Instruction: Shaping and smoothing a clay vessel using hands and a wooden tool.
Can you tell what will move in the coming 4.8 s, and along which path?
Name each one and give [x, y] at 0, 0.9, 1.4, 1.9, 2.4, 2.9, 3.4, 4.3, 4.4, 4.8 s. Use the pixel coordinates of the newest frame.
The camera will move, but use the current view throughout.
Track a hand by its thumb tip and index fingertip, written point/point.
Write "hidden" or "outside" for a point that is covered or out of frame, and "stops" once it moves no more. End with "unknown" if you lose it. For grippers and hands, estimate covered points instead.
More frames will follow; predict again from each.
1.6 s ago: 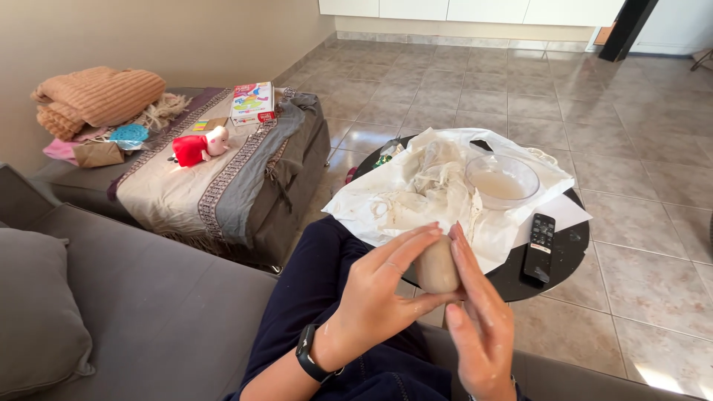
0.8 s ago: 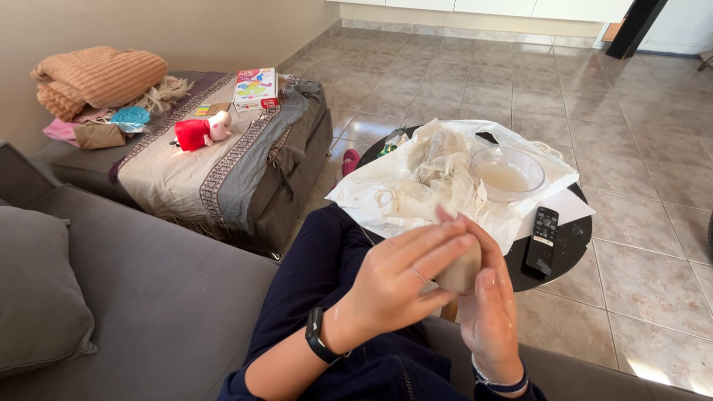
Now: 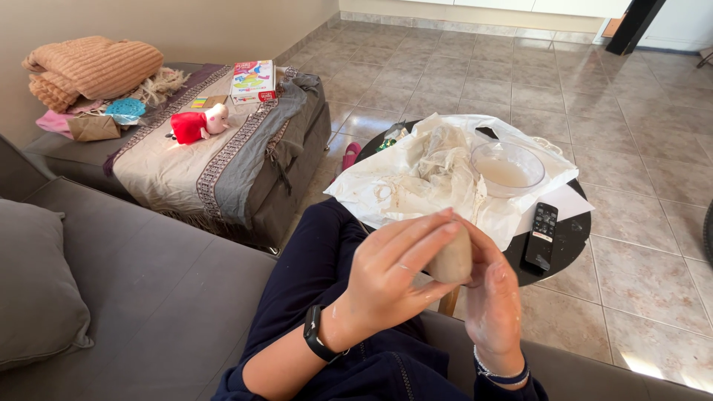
beige clay vessel: [450, 255] [449, 262] [385, 240] [420, 247] [447, 288] [448, 287] [450, 289] [432, 277] [435, 281] [443, 292]
pale knife-shaped sculpting tool: [480, 206] [480, 206] [480, 206] [516, 230] [557, 258] [507, 284] [498, 282] [511, 289] [504, 284] [489, 285]
left hand: [456, 277]/[453, 224] [444, 281]/[450, 244] [413, 262]/[359, 222] [423, 296]/[407, 191] [446, 341]/[454, 254] [450, 338]/[457, 250] [453, 339]/[455, 250] [445, 328]/[428, 244] [450, 333]/[431, 250] [452, 342]/[443, 269]
right hand: [502, 261]/[462, 222] [485, 261]/[448, 220] [503, 205]/[507, 191] [466, 221]/[484, 193] [567, 281]/[550, 273] [519, 290]/[509, 278] [510, 286]/[500, 275] [510, 296]/[504, 279] [507, 289]/[502, 274] [501, 286]/[494, 271]

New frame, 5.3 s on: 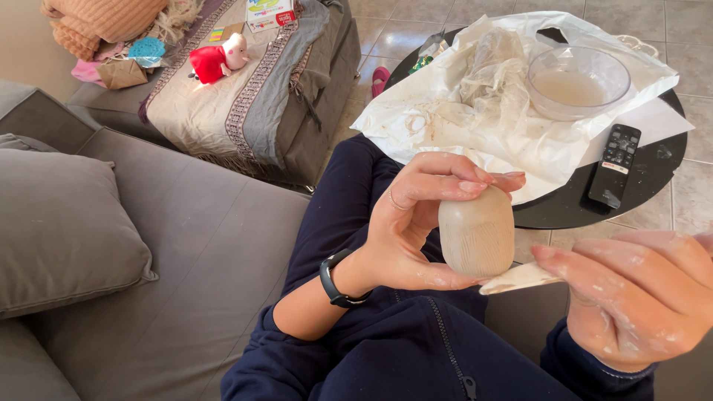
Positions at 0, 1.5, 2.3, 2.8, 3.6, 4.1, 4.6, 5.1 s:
beige clay vessel: [477, 231] [477, 240] [468, 240] [476, 205] [486, 227] [474, 223] [477, 261] [469, 251]
pale knife-shaped sculpting tool: [540, 274] [543, 258] [532, 285] [651, 243] [549, 225] [550, 275] [577, 235] [536, 231]
left hand: [478, 287]/[469, 201] [499, 299]/[484, 208] [488, 288]/[465, 207] [489, 269]/[476, 160] [502, 288]/[484, 201] [490, 287]/[470, 196] [507, 316]/[472, 229] [492, 312]/[456, 213]
right hand: [563, 264]/[549, 244] [549, 246]/[546, 231] [545, 265]/[536, 251] [661, 245]/[647, 223] [553, 214]/[554, 204] [553, 256]/[553, 245] [584, 236]/[578, 223] [545, 224]/[547, 212]

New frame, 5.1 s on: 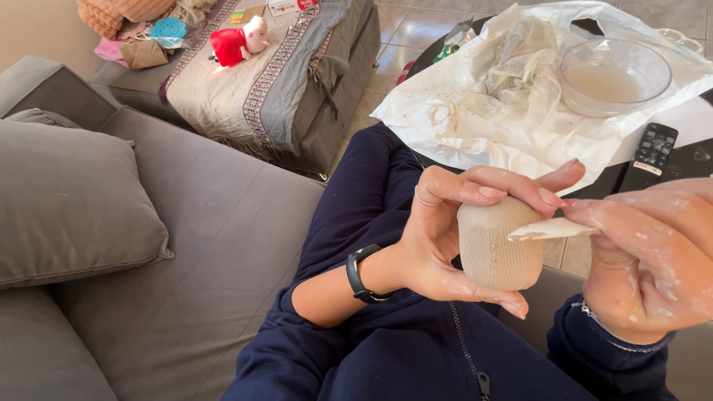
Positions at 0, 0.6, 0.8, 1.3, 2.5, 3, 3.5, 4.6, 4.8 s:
beige clay vessel: [501, 244] [498, 249] [506, 257] [528, 266] [514, 237] [509, 179] [511, 176] [515, 205] [510, 201]
pale knife-shaped sculpting tool: [568, 228] [577, 276] [572, 300] [632, 273] outside [554, 193] [604, 194] [568, 203] [561, 228]
left hand: [519, 308]/[493, 202] [509, 314]/[487, 203] [507, 312]/[495, 213] [541, 325]/[555, 232] [530, 306]/[527, 204] [534, 215]/[513, 132] [520, 207]/[521, 131] [530, 253]/[525, 153] [526, 250]/[521, 147]
right hand: [580, 222]/[582, 209] [583, 257]/[582, 247] [598, 276]/[587, 262] [627, 260]/[634, 243] [669, 285]/[656, 241] [574, 183]/[515, 161] [613, 177]/[542, 148] [569, 198]/[576, 186] [572, 220]/[576, 210]

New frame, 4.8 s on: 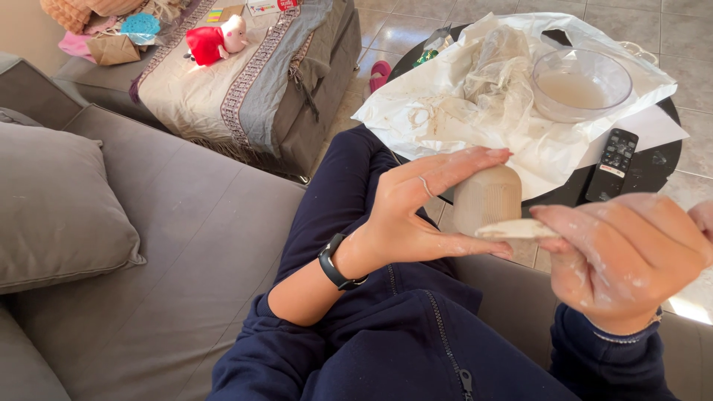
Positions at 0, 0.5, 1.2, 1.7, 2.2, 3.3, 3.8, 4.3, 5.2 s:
beige clay vessel: [488, 204] [483, 214] [501, 236] [492, 235] [487, 232] [485, 217] [495, 213] [503, 233] [496, 236]
pale knife-shaped sculpting tool: [535, 229] [570, 239] [552, 233] [547, 260] [545, 267] [654, 258] [622, 250] [604, 240] [552, 263]
left hand: [502, 250]/[498, 152] [496, 271]/[473, 181] [509, 292]/[517, 192] [503, 292]/[505, 193] [498, 293]/[500, 185] [497, 258]/[478, 162] [499, 230]/[506, 169] [515, 292]/[497, 209] [511, 295]/[498, 201]
right hand: [545, 221]/[549, 213] [571, 234]/[569, 202] [575, 224]/[568, 217] [580, 262]/[563, 244] [580, 262]/[556, 251] [668, 257]/[634, 246] [638, 245]/[615, 239] [590, 243]/[602, 229] [592, 259]/[569, 248]

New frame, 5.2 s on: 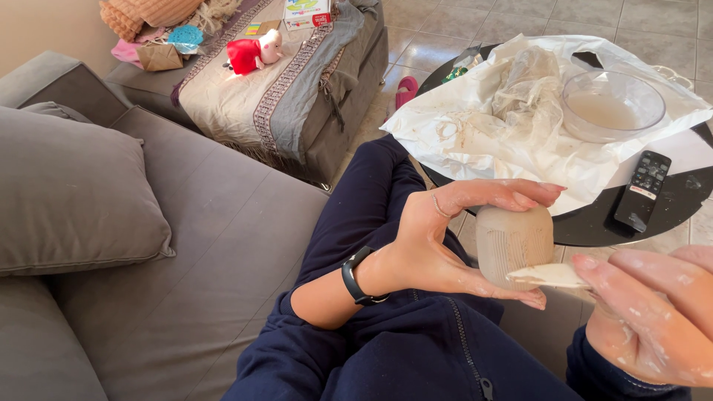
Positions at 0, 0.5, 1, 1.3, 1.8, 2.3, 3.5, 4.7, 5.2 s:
beige clay vessel: [515, 245] [508, 240] [517, 251] [518, 255] [518, 247] [521, 247] [505, 266] [501, 260] [505, 249]
pale knife-shaped sculpting tool: [570, 277] [561, 293] [603, 267] [570, 251] [568, 295] [569, 252] [564, 284] [551, 250] [544, 293]
left hand: [529, 304]/[519, 210] [501, 295]/[495, 208] [533, 305]/[524, 218] [539, 310]/[524, 219] [528, 291]/[521, 209] [543, 276]/[543, 200] [514, 322]/[528, 220] [500, 322]/[504, 222] [503, 310]/[506, 215]
right hand: [612, 275]/[589, 263] [609, 295]/[578, 275] [623, 251]/[625, 248] [604, 242]/[591, 231] [614, 286]/[583, 277] [627, 248]/[596, 239] [596, 279]/[583, 264] [576, 241]/[565, 229] [563, 280]/[555, 273]

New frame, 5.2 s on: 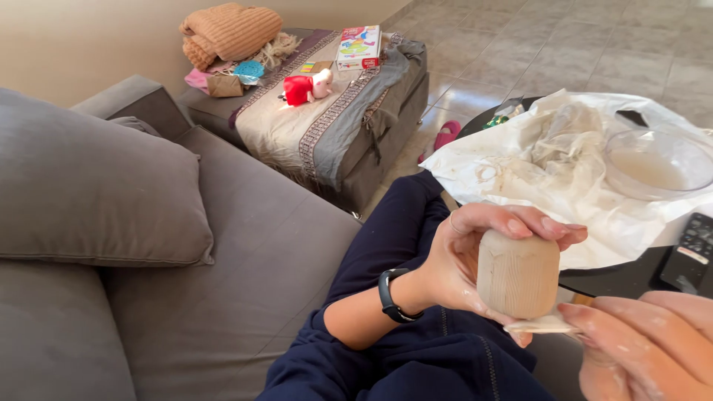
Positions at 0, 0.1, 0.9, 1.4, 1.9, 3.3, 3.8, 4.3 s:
beige clay vessel: [518, 274] [513, 272] [532, 227] [569, 250] [568, 250] [541, 273] [542, 279] [534, 259]
pale knife-shaped sculpting tool: [563, 325] [594, 347] outside outside outside hidden [566, 339] [610, 277]
left hand: [515, 334]/[518, 241] [506, 337]/[516, 238] [535, 233]/[582, 218] [568, 251]/[605, 237] [566, 293]/[569, 212] [532, 342]/[532, 232] [529, 340]/[530, 232] [514, 316]/[523, 220]
right hand: [584, 315]/[573, 305] [612, 333]/[604, 320] outside outside outside unknown

